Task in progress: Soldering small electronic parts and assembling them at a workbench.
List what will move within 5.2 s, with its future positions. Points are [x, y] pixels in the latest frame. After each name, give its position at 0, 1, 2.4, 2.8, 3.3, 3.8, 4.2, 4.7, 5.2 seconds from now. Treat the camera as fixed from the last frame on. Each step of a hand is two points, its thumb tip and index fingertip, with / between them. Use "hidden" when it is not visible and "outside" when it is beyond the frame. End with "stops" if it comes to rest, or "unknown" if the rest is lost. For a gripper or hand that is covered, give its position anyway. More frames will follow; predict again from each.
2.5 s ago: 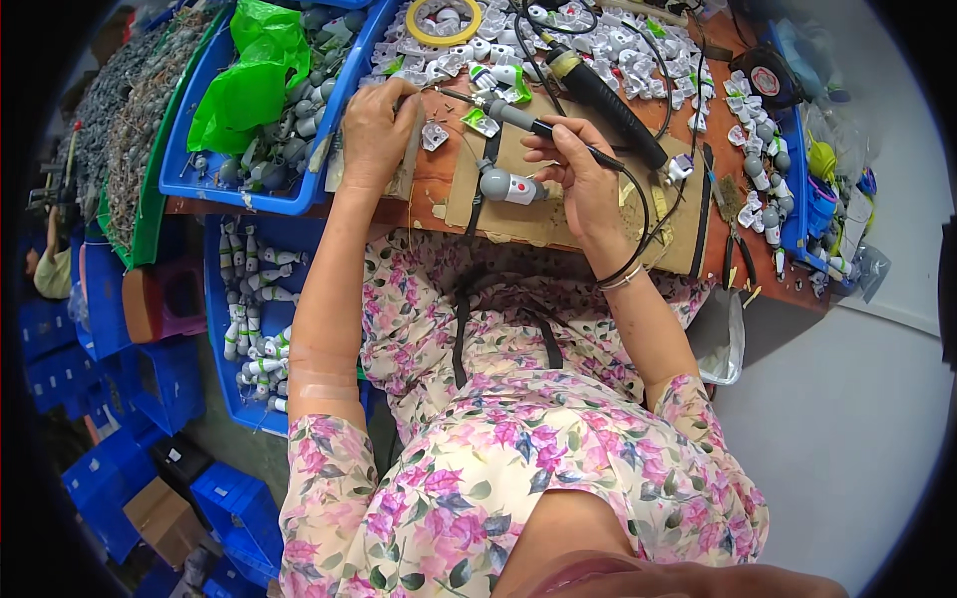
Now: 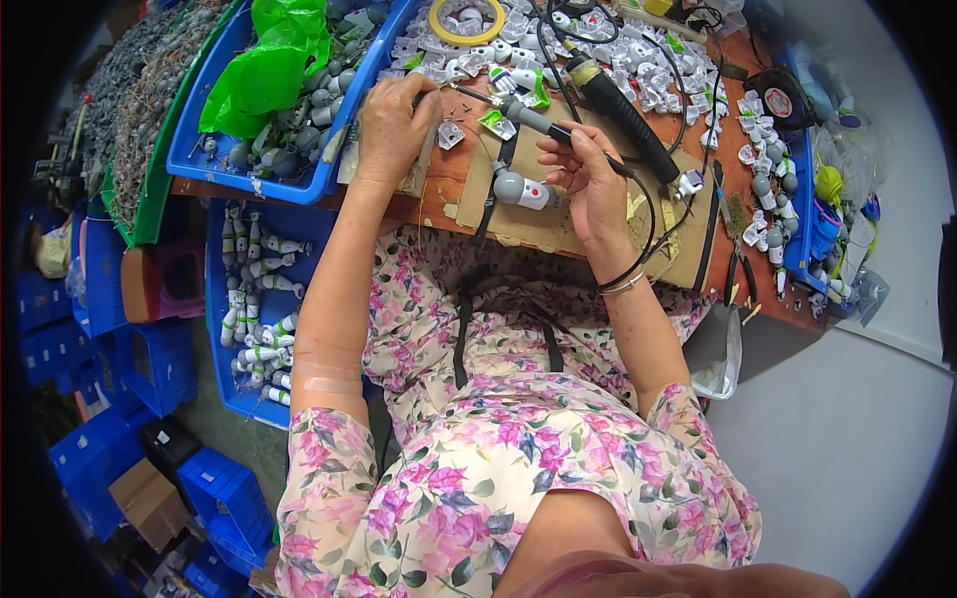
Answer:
soldering iron with grey and black handle: [538, 123] [699, 219] [622, 154] [621, 152] [602, 142] [667, 192] [628, 160] [608, 149] [632, 172]
grey and white toy figure with wires: [522, 190] hidden hidden hidden hidden hidden hidden [502, 185] [501, 186]
right hand: [579, 133]/[559, 123] [713, 249]/[706, 224] [597, 203]/[592, 190] [593, 194]/[592, 187] [585, 202]/[570, 180] [638, 230]/[643, 211] [590, 206]/[599, 191] [585, 200]/[583, 184] [602, 223]/[605, 206]

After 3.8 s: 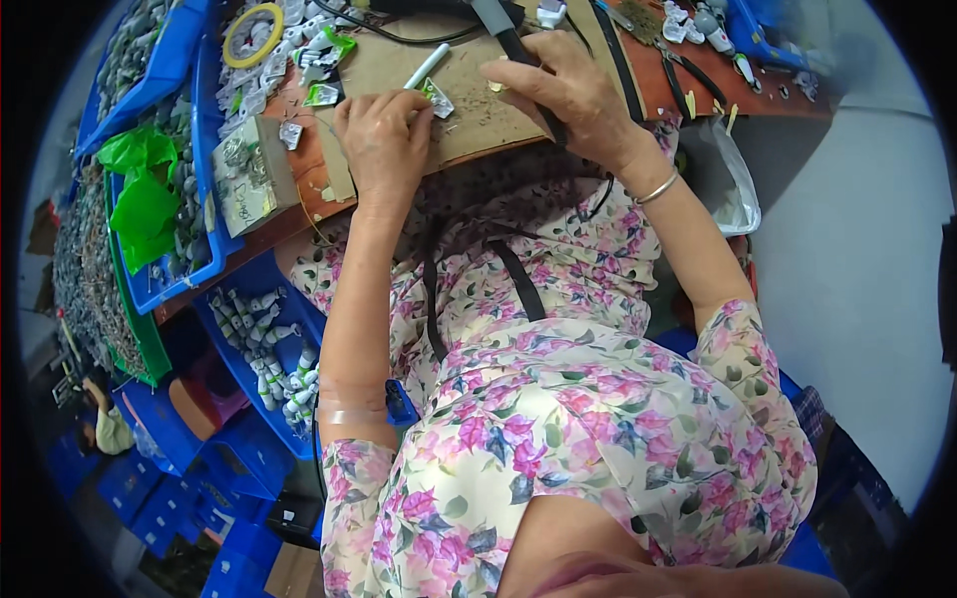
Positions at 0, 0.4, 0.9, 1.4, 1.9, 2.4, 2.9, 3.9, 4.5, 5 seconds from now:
soldering iron with grey and black handle: [504, 33] [457, 33] [432, 38] [470, 41] [582, 78] [541, 91] [499, 80] [473, 70] [449, 94] [447, 97]
right hand: [508, 93]/[483, 71] [457, 102]/[443, 83] [451, 99]/[425, 87] [480, 110]/[460, 93] [628, 95]/[605, 80] [570, 96]/[566, 83] [484, 75]/[516, 70] [455, 63]/[505, 61] [445, 58]/[482, 56] [443, 59]/[476, 59]

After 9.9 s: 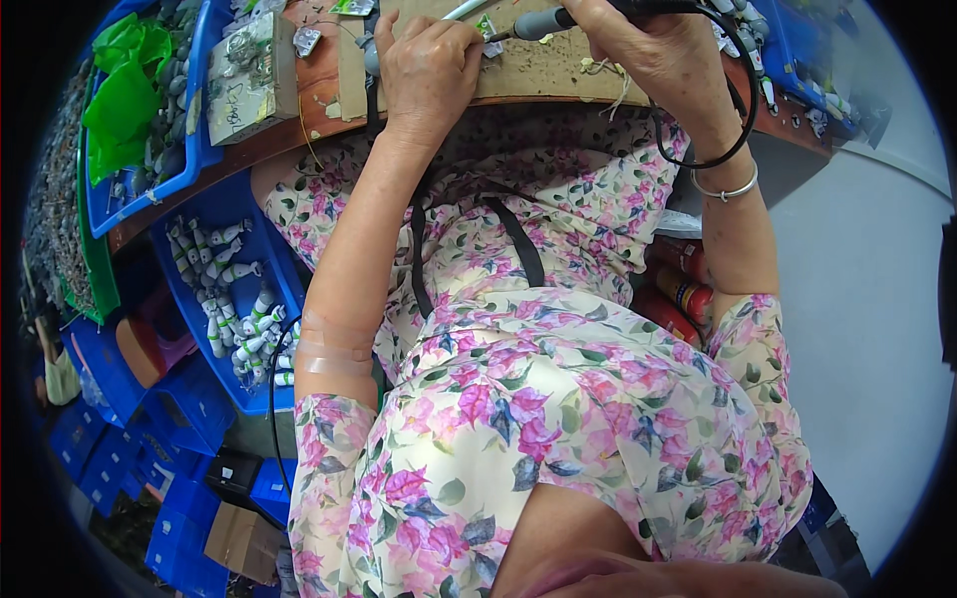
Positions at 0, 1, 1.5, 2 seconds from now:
soldering iron with grey and black handle: [550, 21] [607, 36] [622, 49] [648, 67]
right hand: outside/[592, 6] [697, 52]/[682, 49] [672, 50]/[650, 48] [699, 84]/[678, 72]

